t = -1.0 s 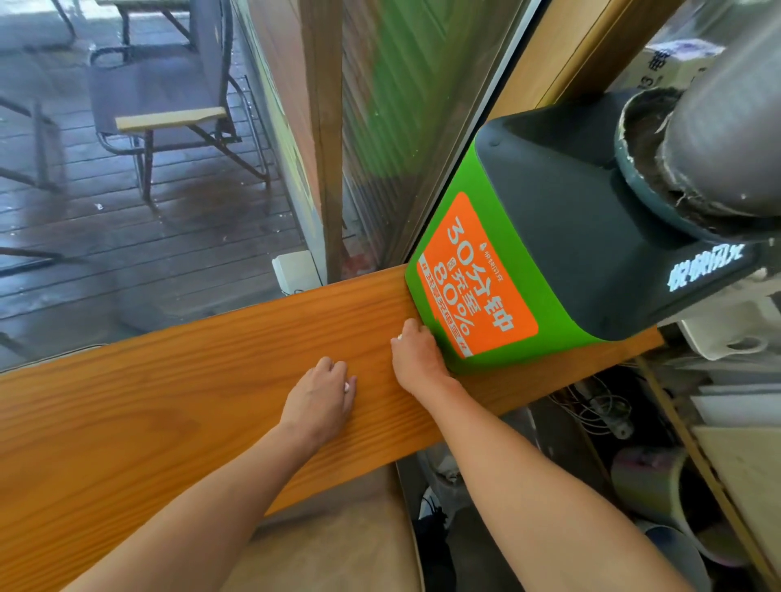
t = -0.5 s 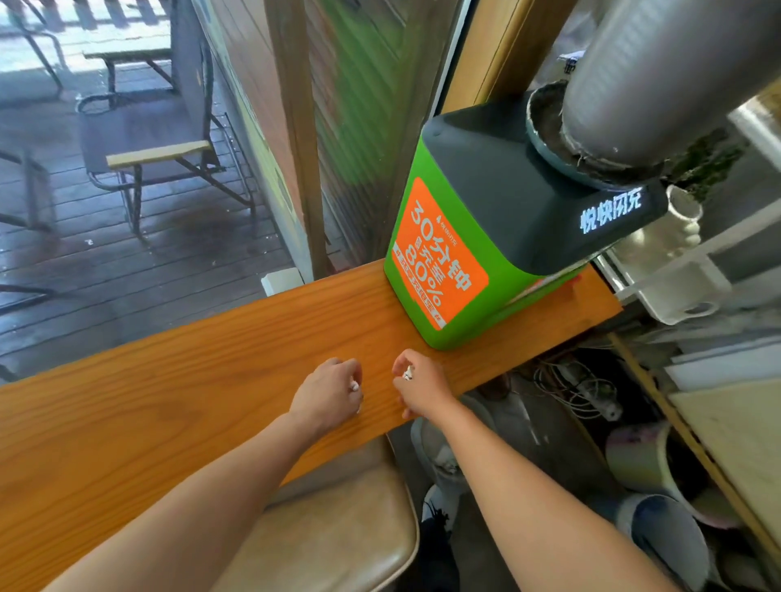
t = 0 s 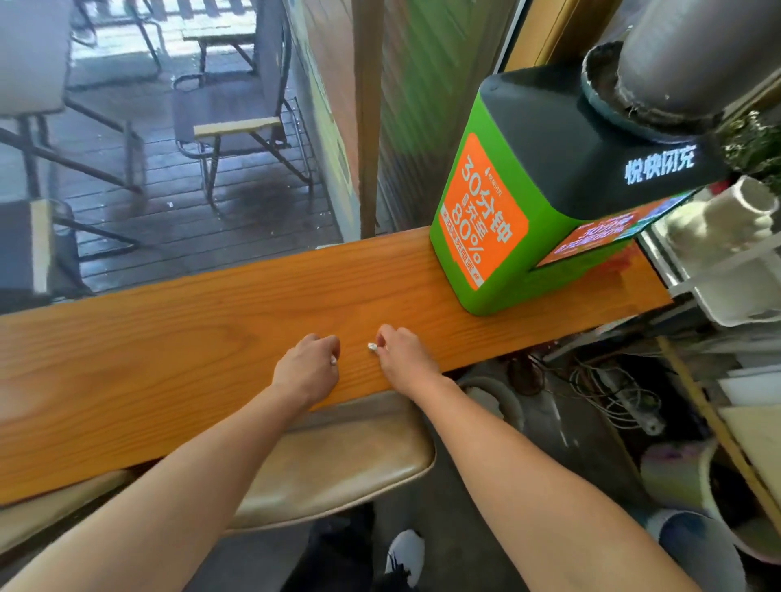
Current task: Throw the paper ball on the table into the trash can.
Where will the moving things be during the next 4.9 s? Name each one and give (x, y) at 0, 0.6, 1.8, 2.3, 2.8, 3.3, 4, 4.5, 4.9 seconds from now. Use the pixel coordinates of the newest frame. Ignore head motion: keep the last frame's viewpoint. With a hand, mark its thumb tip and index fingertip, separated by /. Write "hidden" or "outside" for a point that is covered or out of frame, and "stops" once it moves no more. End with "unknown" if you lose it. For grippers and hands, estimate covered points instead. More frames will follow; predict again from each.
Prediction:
small white paper ball: (334, 359) (341, 372) (425, 434) (425, 434) (425, 434) (425, 434) (425, 434) (425, 434) (418, 455)
small white paper ball: (372, 347) (372, 344) (571, 464) (553, 463) hidden hidden hidden hidden hidden
small white paper ball: hidden hidden (498, 451) hidden hidden hidden hidden (444, 465) (444, 473)
left hand: (331, 356)/(337, 357) (333, 352)/(336, 349) (493, 425)/(501, 423) (506, 444)/(509, 439) (484, 428)/(488, 419) (472, 426)/(477, 410) (411, 459)/(410, 449) (389, 446)/(390, 436) (387, 446)/(392, 440)
right hand: (376, 345)/(379, 347) (372, 341)/(375, 335) (572, 469)/(562, 457) (550, 459)/(548, 450) (507, 432)/(507, 423) (500, 436)/(497, 420) (439, 474)/(443, 471) (415, 474)/(418, 471) (437, 464)/(434, 448)

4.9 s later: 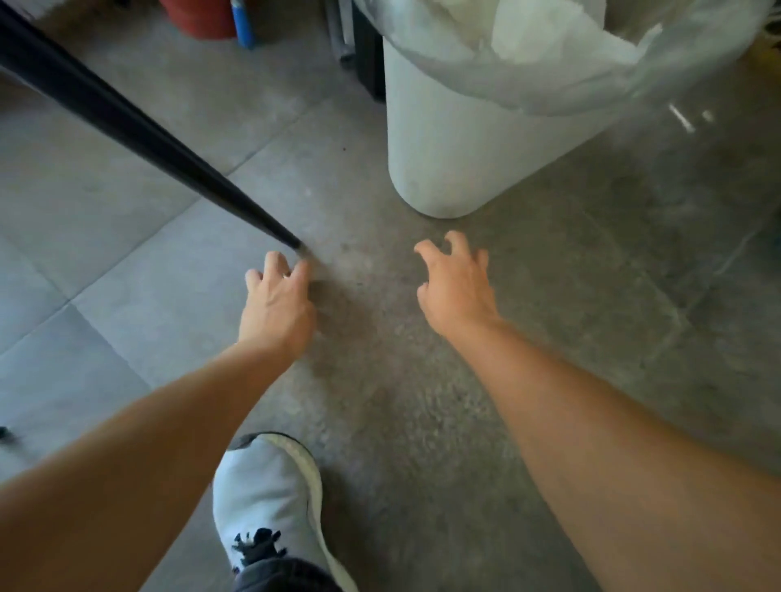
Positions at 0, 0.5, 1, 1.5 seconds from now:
small white paper ball: (281, 116) (314, 339) hidden hidden
small white paper ball: (470, 281) (479, 309) hidden hidden
left hand: (297, 299)/(307, 281) (313, 328)/(323, 307) unknown
right hand: (437, 283)/(417, 253) (483, 314)/(475, 301) unknown

